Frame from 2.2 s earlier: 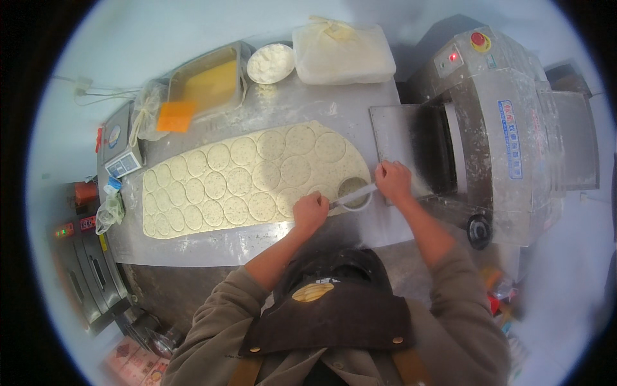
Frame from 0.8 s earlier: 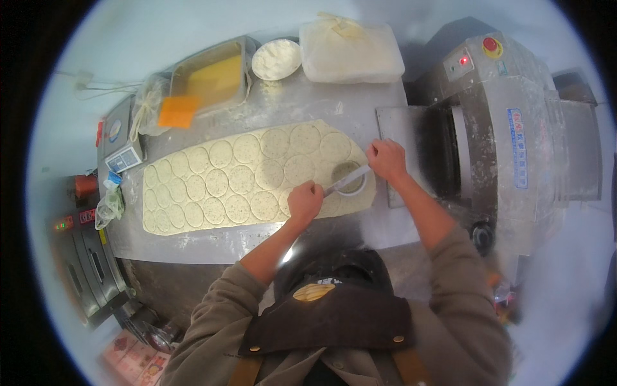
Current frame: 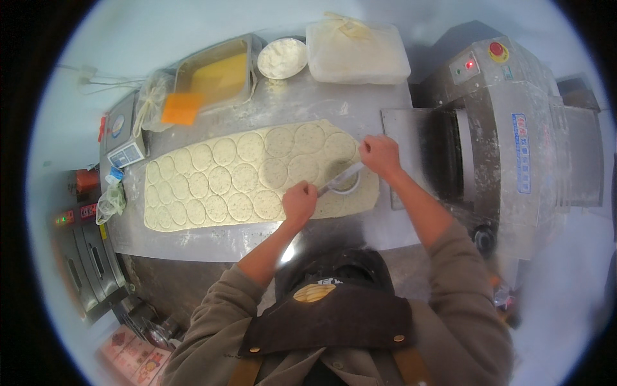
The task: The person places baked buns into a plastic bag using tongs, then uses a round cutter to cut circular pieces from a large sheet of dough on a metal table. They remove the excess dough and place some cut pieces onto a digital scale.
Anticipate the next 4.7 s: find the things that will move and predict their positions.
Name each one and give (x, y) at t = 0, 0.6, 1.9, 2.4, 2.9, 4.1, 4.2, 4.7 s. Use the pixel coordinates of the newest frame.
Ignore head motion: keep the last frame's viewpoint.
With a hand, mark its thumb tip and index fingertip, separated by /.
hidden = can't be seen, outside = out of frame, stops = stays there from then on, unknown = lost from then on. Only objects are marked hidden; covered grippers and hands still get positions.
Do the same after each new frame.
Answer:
round metal cutter with two handles: (342, 177) (350, 174) (364, 177) (364, 175) (362, 186) stops
left hand: (311, 185)/(308, 192) (319, 182)/(315, 190) (335, 185)/(330, 193) (336, 185)/(331, 193) (333, 190)/(327, 198) (327, 186)/(321, 195) (327, 190)/(321, 198) (328, 193)/(323, 200)
right hand: (364, 143)/(369, 148) (373, 141)/(377, 145) (386, 142)/(390, 147) (384, 139)/(387, 144) (388, 156)/(390, 160) (379, 160)/(384, 165) (378, 162)/(383, 169) (377, 169)/(390, 176)

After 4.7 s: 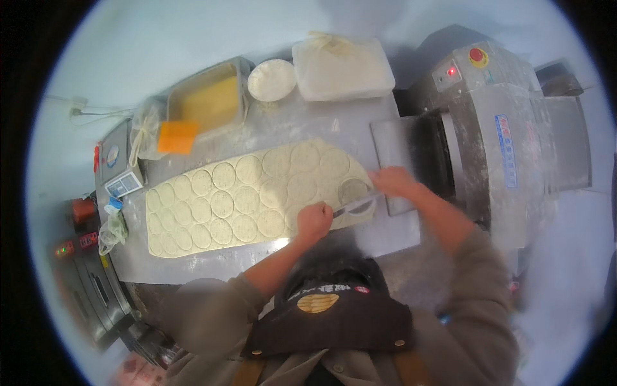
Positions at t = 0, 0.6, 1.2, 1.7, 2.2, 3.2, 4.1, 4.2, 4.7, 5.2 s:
round metal cutter with two handles: (356, 198) (339, 127) (329, 116) stops
large web of excess dough: (259, 199) (259, 199) (259, 199) (259, 199) (238, 195) (236, 202) (292, 208) (300, 205) (324, 216) (288, 212)
left hand: (327, 207)/(324, 214) (256, 212)/(248, 207) (257, 266)/(252, 267) (196, 265)/(191, 268) (161, 246)/(161, 249) (168, 232)/(169, 214) (219, 245)/(231, 244) (211, 232)/(213, 233) (182, 205)/(180, 205) (225, 224)/(221, 222)
right hand: (372, 180)/(384, 185) (360, 137)/(368, 138) (359, 145)/(363, 139) (375, 164)/(379, 159) (332, 174)/(330, 162) (143, 237)/(145, 236) (242, 224)/(247, 224) (255, 218)/(258, 220) (302, 219)/(297, 226) (260, 223)/(261, 221)

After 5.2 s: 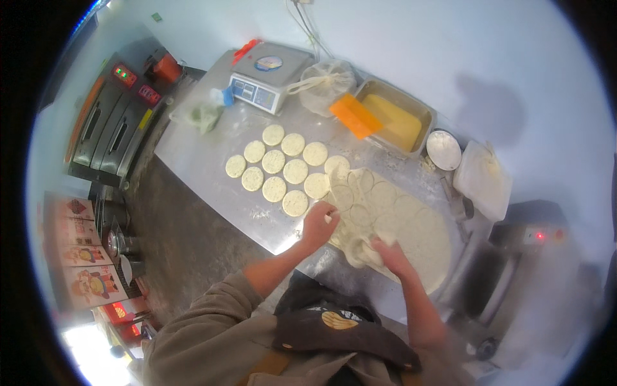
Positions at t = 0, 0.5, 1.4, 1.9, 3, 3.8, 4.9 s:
large web of excess dough: (361, 243) (354, 247) (383, 264) (358, 248) stops
left hand: (337, 215)/(334, 211) (356, 254)/(360, 244) (332, 207)/(326, 207) (354, 243)/(352, 244) (363, 246)/(360, 241) (350, 224)/(346, 223) (360, 176)/(355, 170)
right hand: (373, 241)/(369, 239) (346, 253)/(342, 238) (397, 266)/(393, 263) (358, 251)/(357, 240) (360, 236)/(369, 243) (367, 245)/(369, 246) (368, 253)/(373, 245)

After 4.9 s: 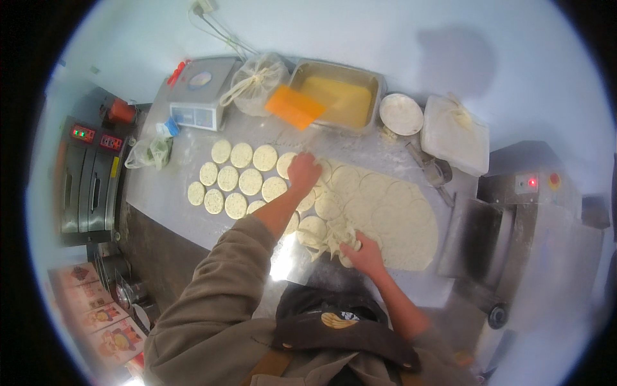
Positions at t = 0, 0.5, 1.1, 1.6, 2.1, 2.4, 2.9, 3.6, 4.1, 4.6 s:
large web of excess dough: (340, 239) (349, 229) (357, 256) (383, 273) (546, 266) (504, 242) (470, 244) stops
small bunch of dough trimmings: hidden hidden hidden hidden hidden hidden hidden hidden (349, 204) (402, 217)
left hand: (318, 166)/(312, 162) (341, 235)/(339, 231) (315, 258)/(313, 241) (328, 264)/(327, 255) (513, 255)/(508, 255) (496, 248)/(497, 233) (325, 218)/(320, 218) (318, 188)/(313, 189) (336, 200)/(333, 195) (327, 221)/(322, 220)
right hand: (344, 245)/(350, 235) (344, 238)/(355, 220) (365, 270)/(362, 254) (407, 290)/(405, 271) (567, 290)/(572, 272) (514, 244)/(523, 239) (425, 233)/(431, 225) (373, 235)/(376, 232) (348, 200)/(351, 190) (401, 214)/(400, 210)

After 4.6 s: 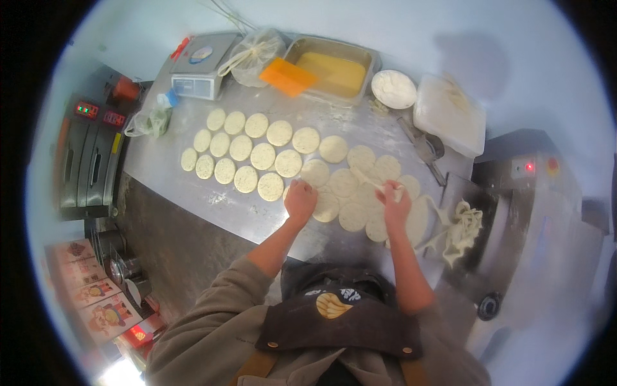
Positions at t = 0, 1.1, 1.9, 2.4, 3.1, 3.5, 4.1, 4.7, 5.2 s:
small bunch of dough trimmings: (389, 189) (391, 209) (412, 206) (395, 209) (455, 219) (455, 212) (456, 201) stops
flat dough offcut: (416, 221) (416, 221) (416, 221) (416, 221) (416, 221) (416, 221) (413, 230) (478, 256) (456, 242)
left hand: (313, 191)/(308, 190) (333, 205)/(331, 192) (407, 206)/(403, 199) (389, 199)/(382, 189) (392, 187)/(387, 186) (400, 217)/(397, 213) (387, 207)/(386, 208) (462, 252)/(463, 241) (414, 239)/(416, 232)
right hand: (388, 186)/(387, 182) (384, 210)/(389, 207) (412, 206)/(415, 199) (397, 214)/(397, 207) (460, 225)/(463, 220) (433, 215)/(449, 205) (418, 215)/(426, 213) (474, 255)/(485, 242) (448, 233)/(467, 226)

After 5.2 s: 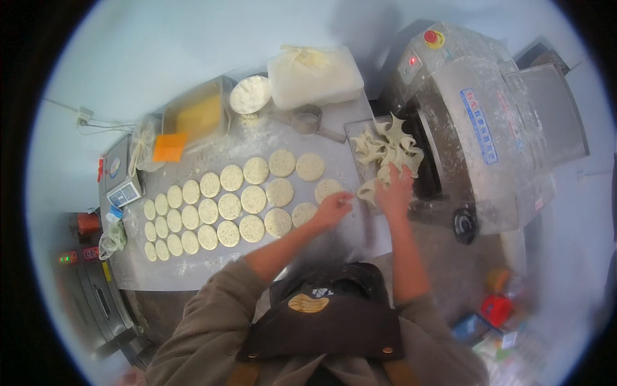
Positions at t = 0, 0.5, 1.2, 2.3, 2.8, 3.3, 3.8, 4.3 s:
left hand: (350, 206)/(352, 198) (273, 273)/(274, 269) (303, 332)/(300, 332) (342, 328)/(342, 327) (322, 347)/(324, 343) (297, 360)/(302, 355) (222, 352)/(225, 350) (131, 271)/(131, 271)
right hand: (378, 180)/(394, 161) (369, 183)/(378, 166) (412, 269)/(413, 266) (455, 232)/(458, 226) (367, 277)/(370, 272) (250, 290)/(251, 285) (159, 251)/(152, 243) (163, 247)/(160, 245)

